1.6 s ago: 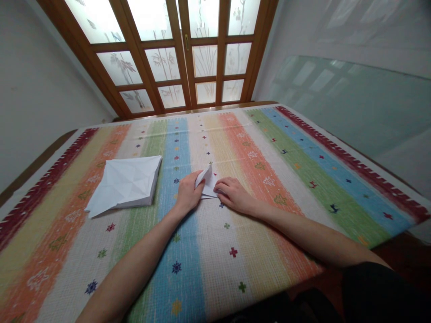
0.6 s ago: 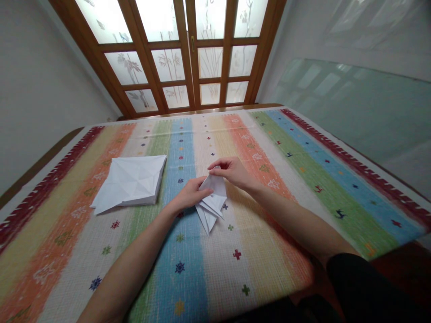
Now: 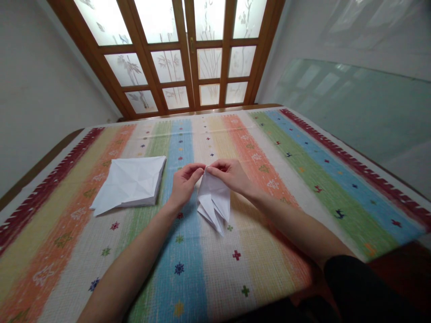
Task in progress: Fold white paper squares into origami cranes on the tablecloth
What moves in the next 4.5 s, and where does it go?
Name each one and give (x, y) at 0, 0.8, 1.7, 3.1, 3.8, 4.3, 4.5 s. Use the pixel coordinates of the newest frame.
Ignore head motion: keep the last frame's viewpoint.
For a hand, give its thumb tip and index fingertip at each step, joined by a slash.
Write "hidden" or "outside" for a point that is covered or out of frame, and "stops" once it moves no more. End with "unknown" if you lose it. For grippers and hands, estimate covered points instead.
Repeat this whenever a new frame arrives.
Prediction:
left hand: (205, 170)/(206, 169) (207, 174)/(204, 172) (209, 173)/(204, 173) (208, 175)/(209, 178) stops

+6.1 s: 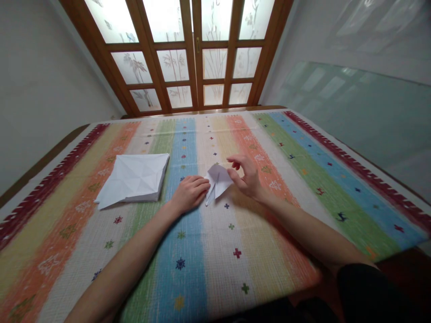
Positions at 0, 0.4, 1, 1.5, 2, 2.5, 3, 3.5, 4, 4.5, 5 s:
partly folded white paper crane: (218, 182) (216, 186) (213, 182) (212, 181) (209, 181) (213, 181) (208, 175) (210, 174) (210, 185) (220, 201) (215, 207)
left hand: (208, 191)/(213, 188) (208, 192)/(212, 189) (212, 197)/(216, 195) (209, 200)/(213, 201) (209, 202)/(214, 199) (211, 204)/(209, 201) (212, 205)/(211, 203) (216, 210)/(218, 196) (209, 180)/(208, 171) (207, 169)/(206, 178) (207, 167)/(207, 171)
right hand: (229, 171)/(224, 163) (235, 183)/(225, 186) (224, 187)/(216, 187) (220, 181)/(221, 182) (213, 182)/(213, 182) (222, 184)/(221, 174) (213, 182)/(220, 177) (210, 173)/(213, 168) (208, 172)/(211, 174) (207, 172)/(212, 177) (205, 177)/(213, 180)

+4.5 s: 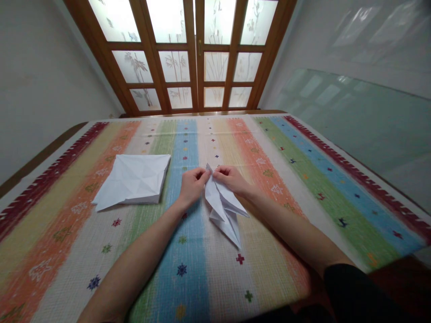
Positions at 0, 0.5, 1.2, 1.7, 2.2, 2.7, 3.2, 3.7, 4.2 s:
partly folded white paper crane: (223, 205) (218, 211) (212, 209) (217, 213) (209, 210) (209, 207) (210, 211) (210, 207) (211, 205)
left hand: (210, 171)/(209, 180) (210, 170)/(211, 174) (211, 170)/(212, 167) (210, 169)/(211, 171) (200, 166)/(200, 172) (187, 176)/(205, 176) (206, 218)/(211, 196) (206, 217)/(210, 195) (208, 215)/(207, 192)
right hand: (211, 175)/(215, 179) (208, 179)/(215, 183) (212, 175)/(215, 183) (210, 174)/(214, 184) (203, 189)/(215, 195) (213, 190)/(207, 193) (217, 206)/(208, 204) (221, 229)/(211, 224) (219, 234)/(212, 222)

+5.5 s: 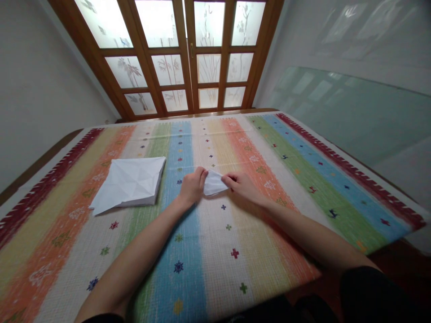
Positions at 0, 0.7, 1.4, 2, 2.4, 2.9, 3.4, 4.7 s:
left hand: (207, 172)/(205, 176) (212, 197)/(214, 179) (210, 195)/(208, 175) (205, 189)/(206, 188) (202, 188)/(203, 189) (202, 184)/(202, 186) (203, 183)/(202, 183) (205, 184)/(201, 178)
right hand: (222, 178)/(223, 187) (224, 182)/(224, 182) (227, 184)/(226, 183) (219, 197)/(217, 197) (218, 190)/(218, 191) (219, 183)/(221, 188) (219, 182)/(221, 186) (217, 184)/(219, 184)

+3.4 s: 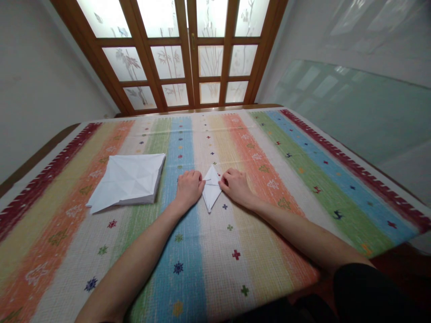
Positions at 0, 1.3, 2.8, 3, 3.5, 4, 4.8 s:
left hand: (204, 181)/(202, 181) (206, 183)/(202, 176) (205, 185)/(209, 187) (207, 188)/(210, 189) (206, 183)/(205, 174) (204, 181)/(205, 172) (203, 186)/(206, 186)
right hand: (221, 181)/(222, 184) (218, 182)/(220, 183) (224, 179)/(219, 182) (224, 182)/(217, 185) (220, 181)/(217, 173) (220, 180)/(218, 178) (222, 184)/(220, 187)

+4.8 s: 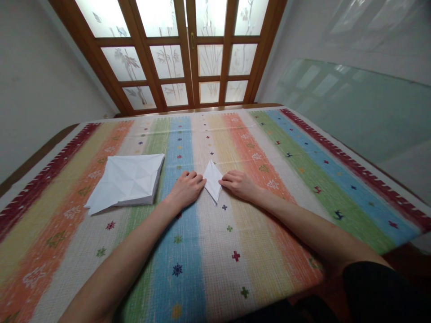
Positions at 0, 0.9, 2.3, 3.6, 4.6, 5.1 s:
partly folded white paper crane: (213, 181) (214, 176) (209, 175) (201, 179) (202, 195) (203, 191)
left hand: (202, 186)/(205, 186) (217, 201)/(221, 186) (195, 179)/(188, 183) (209, 189)/(198, 175) (203, 181)/(208, 177) (200, 204)/(197, 203)
right hand: (222, 184)/(220, 187) (233, 181)/(227, 183) (220, 174)/(217, 176) (218, 190)/(209, 187) (212, 199)/(206, 201) (208, 200)/(212, 201)

